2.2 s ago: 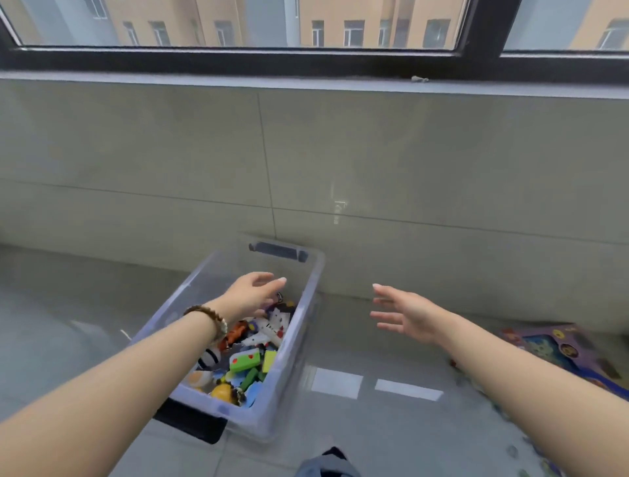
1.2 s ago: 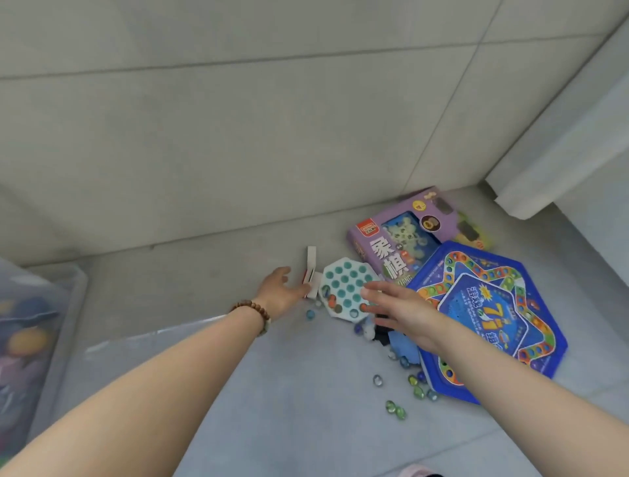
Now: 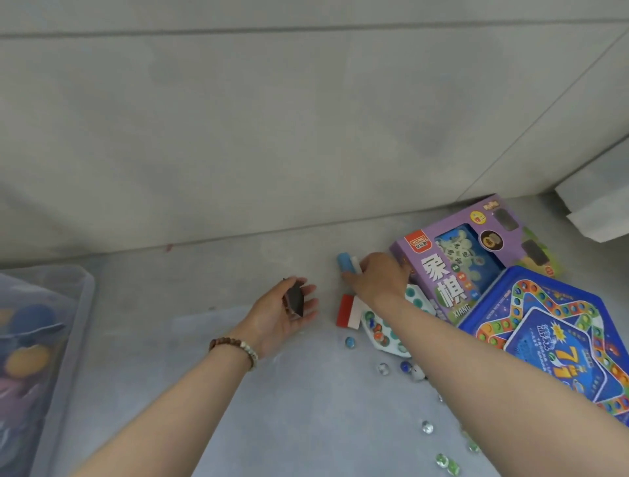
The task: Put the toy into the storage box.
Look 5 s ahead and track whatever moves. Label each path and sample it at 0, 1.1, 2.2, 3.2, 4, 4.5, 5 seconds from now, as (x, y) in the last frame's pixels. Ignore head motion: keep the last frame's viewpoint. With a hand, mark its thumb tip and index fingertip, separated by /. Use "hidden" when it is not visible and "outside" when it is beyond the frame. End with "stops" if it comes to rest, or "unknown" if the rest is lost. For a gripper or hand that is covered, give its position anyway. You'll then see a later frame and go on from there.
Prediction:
dark toy block: (295, 300) (291, 318) hidden hidden hidden hidden hidden
blue and white block: (349, 265) (299, 319) hidden hidden hidden hidden hidden
handful of colored glass marbles: (454, 452) (454, 452) (454, 452) (454, 452) (454, 452) (454, 452) (435, 395)
left hand: (297, 278)/(310, 281) (292, 286)/(310, 300) unknown
right hand: (345, 266)/(360, 278) (338, 321)/(343, 286) unknown

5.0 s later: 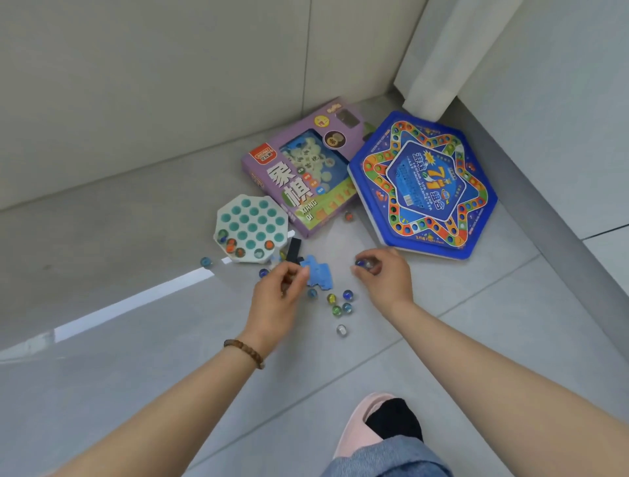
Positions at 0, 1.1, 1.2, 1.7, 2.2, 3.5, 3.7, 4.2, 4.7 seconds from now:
blue hexagonal game box: (425, 183) (466, 215) (486, 252) (477, 285) stops
handful of colored glass marbles: (287, 285) (313, 272) (322, 277) (360, 299) (310, 311) (284, 332) (284, 333) outside outside
clear glass marble: (342, 330) (342, 330) (342, 330) (342, 330) (421, 377) (59, 369) stops
left hand: (306, 267)/(308, 278) (317, 244)/(326, 256) (325, 250)/(334, 262) (368, 272)/(378, 287) (314, 280)/(334, 292) (281, 304)/(307, 309) (286, 300)/(308, 308) (7, 331)/outside outside
right hand: (354, 266)/(356, 257) (482, 270)/(478, 262) (506, 314)/(499, 303) (503, 350)/(494, 344) (402, 367)/(414, 354) (303, 303)/(304, 294) (289, 316)/(287, 305) (285, 407)/(290, 412) (231, 371)/(225, 373)

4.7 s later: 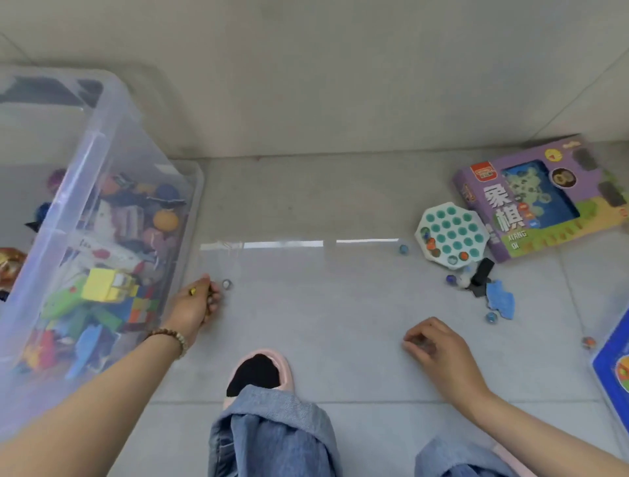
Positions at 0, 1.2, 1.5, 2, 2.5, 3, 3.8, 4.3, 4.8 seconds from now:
small gray and white figurine: (465, 277) (465, 277) (465, 277) (465, 277) (465, 277) (465, 277) (465, 277) (466, 278) (431, 281)
handful of colored glass marbles: (201, 293) (187, 277) (184, 276) (169, 291) (190, 257) outside hidden hidden hidden
clear glass marble: (226, 284) (226, 284) (226, 284) (242, 252) (316, 248) hidden hidden hidden hidden
left hand: (208, 274)/(217, 288) (193, 268)/(203, 271) (192, 268)/(201, 268) (176, 275)/(185, 280) (200, 236)/(207, 250) outside (414, 238)/(401, 224) (403, 253)/(403, 244) (439, 251)/(461, 261)
right hand: (405, 346)/(405, 346) (248, 269)/(251, 256) (249, 269)/(252, 254) (196, 250)/(199, 237) (264, 237)/(249, 247) outside (518, 273)/(515, 252) (474, 275)/(486, 273) (480, 276)/(482, 271)

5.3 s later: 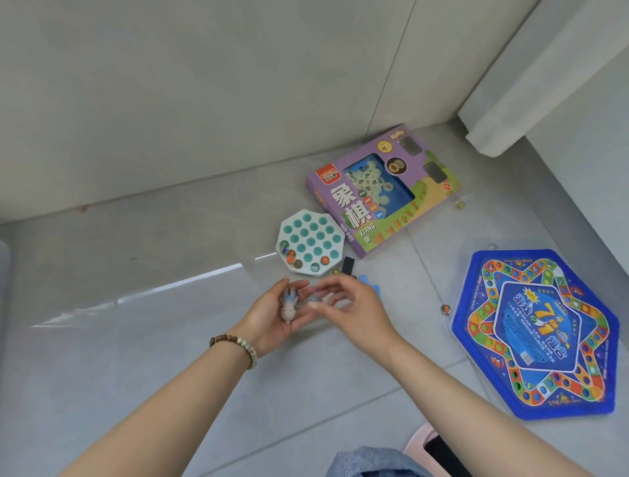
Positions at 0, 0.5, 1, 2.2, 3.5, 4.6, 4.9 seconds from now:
flat blue toy piece: (371, 287) (371, 287) (371, 287) (371, 287) (371, 287) (340, 275) (335, 293)
small gray and white figurine: (289, 305) (271, 302) hidden (269, 202) hidden hidden hidden
dark blue glass marble: (317, 285) (315, 284) hidden (294, 187) hidden hidden hidden
left hand: (291, 278)/(309, 283) (277, 275)/(291, 279) (302, 285)/(306, 280) (289, 147)/(311, 161) outside (295, 266)/(266, 250) (297, 268)/(275, 256)
right hand: (311, 303)/(315, 289) (307, 289)/(311, 278) (329, 277)/(335, 268) (319, 197)/(330, 178) (168, 266)/(191, 231) (340, 261)/(345, 268) (337, 279)/(361, 268)

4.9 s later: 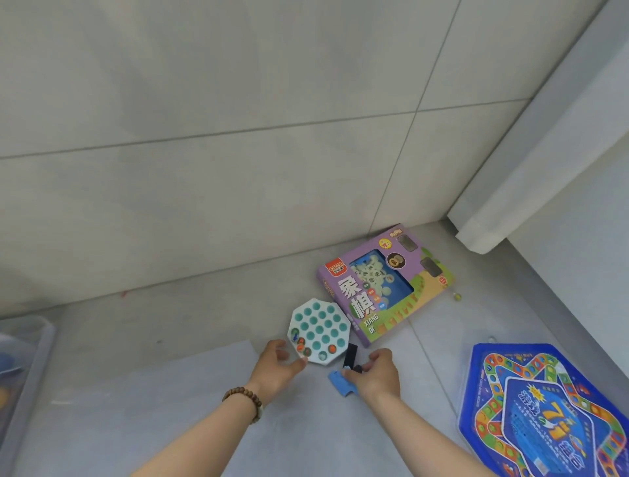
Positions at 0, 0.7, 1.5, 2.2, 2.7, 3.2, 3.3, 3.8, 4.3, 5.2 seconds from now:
white octagonal board with teal holes: (318, 331) (318, 331) (318, 331) (318, 331) (319, 331) (314, 332) (314, 333) (299, 317) (8, 301) outside
flat blue toy piece: (342, 383) (328, 356) outside hidden hidden hidden hidden hidden hidden hidden
black toy piece: (351, 358) (344, 330) hidden hidden hidden hidden hidden hidden hidden hidden
left hand: (306, 356)/(285, 342) (317, 345)/(317, 342) outside (256, 337)/(236, 322) (306, 338)/(285, 320) (298, 338)/(290, 326) (292, 338)/(287, 326) (277, 324)/(267, 306) outside outside
right hand: (343, 368)/(366, 357) (328, 342)/(330, 333) outside (327, 347)/(348, 338) (334, 344)/(341, 337) (329, 341)/(334, 334) (332, 342)/(336, 337) (318, 327)/(322, 321) outside (118, 341)/(147, 311)

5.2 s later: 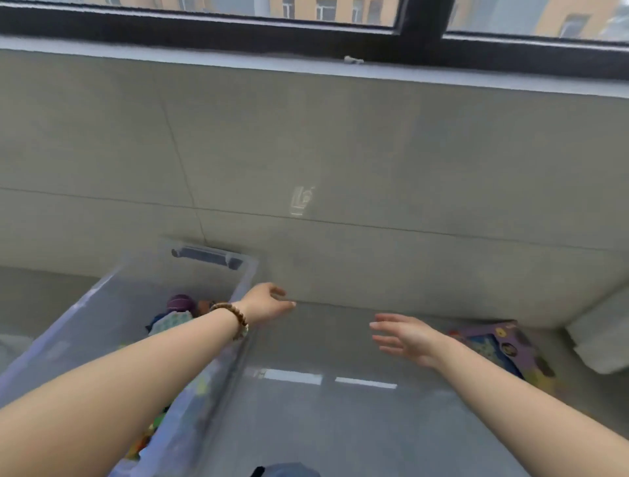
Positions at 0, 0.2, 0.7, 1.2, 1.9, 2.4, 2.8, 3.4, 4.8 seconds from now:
clear plastic storage box: (133, 354) (133, 354) (133, 354) (133, 354) (133, 354) (133, 354) (133, 354) (113, 367) (305, 377)
left hand: (295, 303)/(283, 295) (404, 326)/(387, 314) (553, 432)/(536, 401) (561, 428)/(554, 420) (521, 375)/(534, 382) (503, 373)/(517, 379) (289, 333)/(305, 336) (205, 391)/(205, 352) (421, 363)/(404, 368)
right hand: (369, 325)/(370, 317) (485, 362)/(484, 354) (614, 449)/(626, 445) (590, 451)/(600, 450) (557, 403)/(555, 400) (534, 377)/(536, 370) (363, 352)/(361, 348) (232, 338)/(205, 326) (523, 413)/(519, 404)

